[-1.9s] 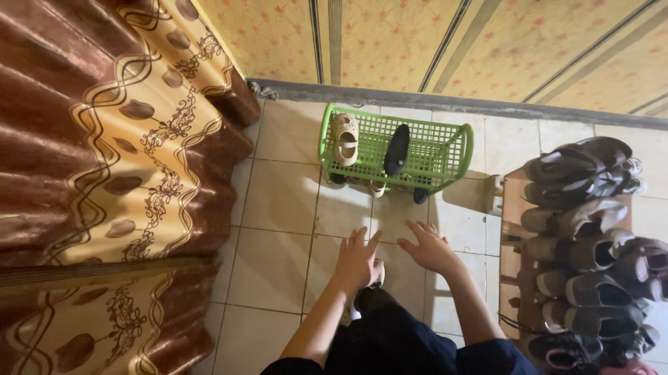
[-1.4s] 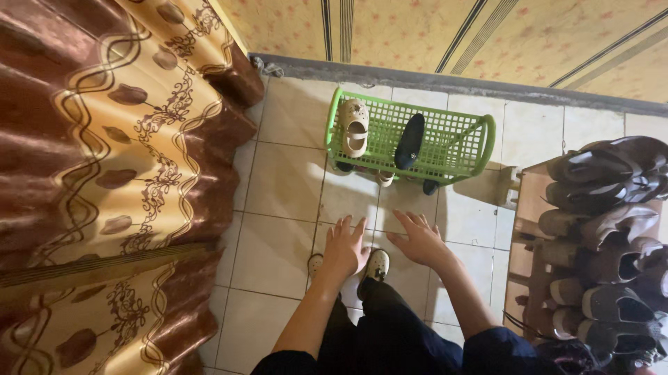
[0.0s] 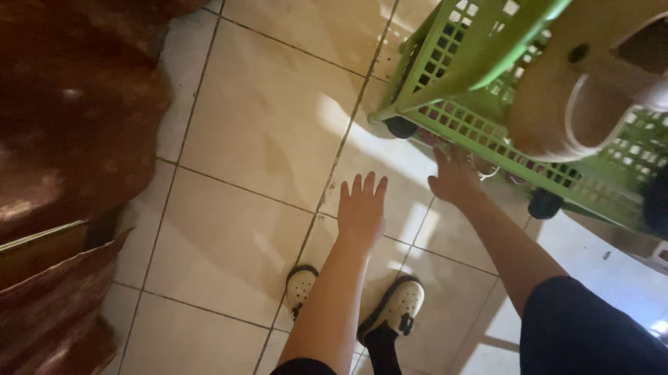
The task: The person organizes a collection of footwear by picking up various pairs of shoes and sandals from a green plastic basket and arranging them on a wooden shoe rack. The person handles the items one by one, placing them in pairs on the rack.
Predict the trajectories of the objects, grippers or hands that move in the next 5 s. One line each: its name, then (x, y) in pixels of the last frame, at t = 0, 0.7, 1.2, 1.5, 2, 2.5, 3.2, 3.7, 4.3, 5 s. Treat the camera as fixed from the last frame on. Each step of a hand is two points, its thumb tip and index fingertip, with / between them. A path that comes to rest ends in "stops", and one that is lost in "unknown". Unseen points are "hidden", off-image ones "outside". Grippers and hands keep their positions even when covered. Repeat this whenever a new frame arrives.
black slide sandal: (402, 124) (402, 124) (402, 124) (402, 124) (402, 124) (397, 145) (401, 154) (313, 205) hidden hidden
left hand: (373, 206)/(382, 176) (378, 209)/(384, 175) (376, 208)/(384, 173) (375, 206)/(379, 171) (362, 207)/(368, 173) (370, 205)/(375, 167) (382, 194)/(385, 184) (333, 201)/(335, 197) unknown
right hand: (429, 179)/(436, 146) (438, 173)/(455, 153) (431, 164)/(449, 146) (431, 160)/(435, 137) (410, 178)/(421, 143) (381, 219)/(394, 181) (392, 243)/(392, 206) (366, 217)/(358, 180) unknown

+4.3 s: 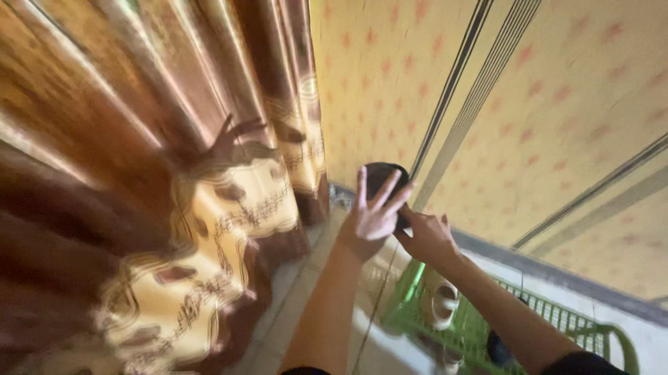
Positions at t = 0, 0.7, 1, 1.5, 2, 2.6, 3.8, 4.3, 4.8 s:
black slide sandal: (387, 193) outside outside outside outside outside outside hidden hidden
left hand: (391, 215)/(390, 214) outside outside outside outside outside outside outside outside
right hand: (397, 231)/(397, 208) (661, 289)/outside outside outside outside outside outside outside outside

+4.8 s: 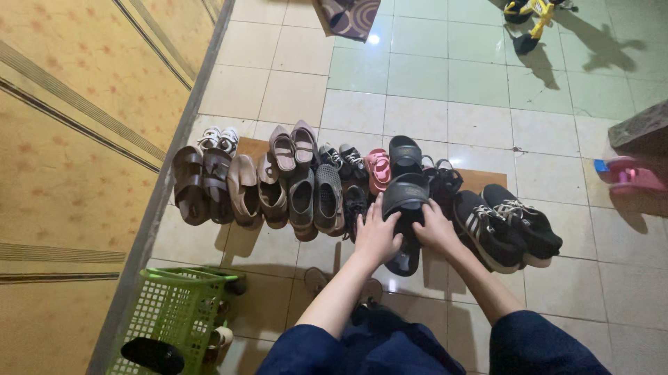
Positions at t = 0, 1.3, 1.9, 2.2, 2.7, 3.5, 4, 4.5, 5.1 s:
black slide sandal: (404, 222) (355, 187) (355, 181) (354, 182) (352, 185) (357, 188) (357, 186) (357, 182) (379, 200)
black slide sandal: (405, 158) (397, 168) (389, 172) (387, 179) (394, 174) (385, 178) (386, 179) (385, 174) (412, 196)
left hand: (401, 238)/(398, 214) (358, 193)/(348, 182) (360, 187)/(347, 177) (359, 187)/(345, 178) (358, 189)/(345, 179) (360, 197)/(350, 191) (359, 198)/(352, 192) (358, 194)/(351, 187) (352, 167)/(338, 142)
right hand: (416, 224)/(425, 205) (399, 196)/(402, 181) (393, 193)/(390, 174) (388, 197)/(395, 177) (394, 187)/(405, 173) (386, 195)/(390, 177) (387, 195)/(388, 180) (386, 185)/(386, 171) (366, 138)/(373, 116)

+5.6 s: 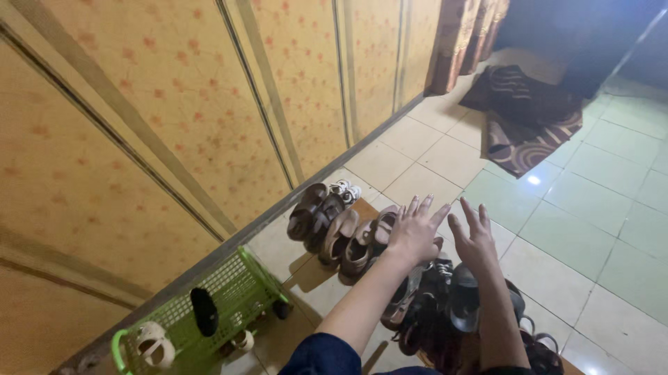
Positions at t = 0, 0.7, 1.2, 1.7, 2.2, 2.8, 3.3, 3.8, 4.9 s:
black pointed flat shoe: (204, 311) (204, 311) (204, 311) (204, 311) (204, 311) (204, 311) (204, 311) (204, 311) (266, 305)
left hand: (436, 241)/(448, 203) (311, 303)/(302, 273) (304, 347)/(283, 318) (330, 335)/(307, 311) (312, 328)/(288, 309) (267, 340)/(247, 322) (246, 349)/(227, 331) (238, 328)/(226, 310) (199, 331)/(187, 323)
right hand: (450, 218)/(463, 198) (316, 293)/(319, 259) (293, 310)/(287, 287) (313, 307)/(302, 285) (298, 306)/(290, 288) (254, 320)/(250, 303) (237, 329)/(238, 309) (231, 323)/(233, 306) (230, 297)/(224, 288)

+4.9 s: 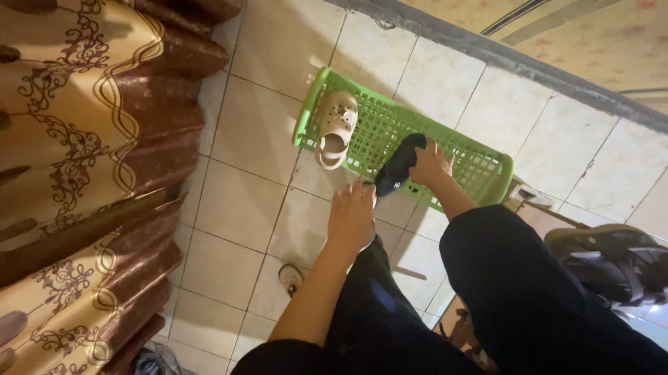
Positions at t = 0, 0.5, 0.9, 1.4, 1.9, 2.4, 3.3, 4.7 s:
black pointed flat shoe: (400, 165) (397, 166) (381, 153) (419, 163) (373, 315) (460, 342) outside outside
left hand: (371, 214)/(372, 185) (362, 220)/(359, 191) (369, 213)/(367, 179) (380, 205)/(385, 151) (395, 231)/(434, 174) (461, 319)/(518, 263) outside outside
right hand: (411, 171)/(416, 146) (407, 166)/(418, 141) (404, 160)/(414, 136) (435, 168)/(448, 127) (409, 326)/(422, 286) (481, 280)/(495, 262) outside outside

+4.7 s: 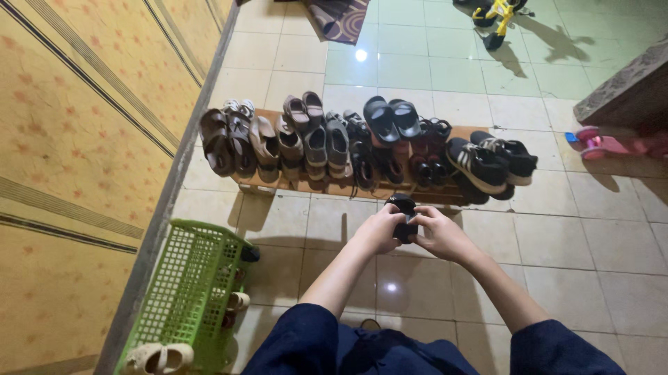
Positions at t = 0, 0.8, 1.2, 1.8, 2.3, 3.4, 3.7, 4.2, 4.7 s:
black pointed flat shoe: (402, 218) (339, 178) (309, 172) (300, 139) (308, 131) (332, 104) (332, 107) (332, 123) (334, 133)
left hand: (398, 243)/(404, 222) (335, 205)/(342, 191) (305, 197)/(312, 182) (300, 166)/(302, 153) (311, 157)/(312, 143) (317, 130)/(320, 118) (317, 123)/(318, 113) (316, 124)/(317, 116) (315, 126)/(315, 118)
right hand: (410, 239)/(410, 225) (347, 209)/(348, 194) (321, 196)/(320, 183) (312, 164)/(309, 152) (317, 153)/(318, 141) (343, 120)/(343, 111) (347, 118)/(344, 113) (346, 133)/(343, 131) (345, 151)/(341, 146)

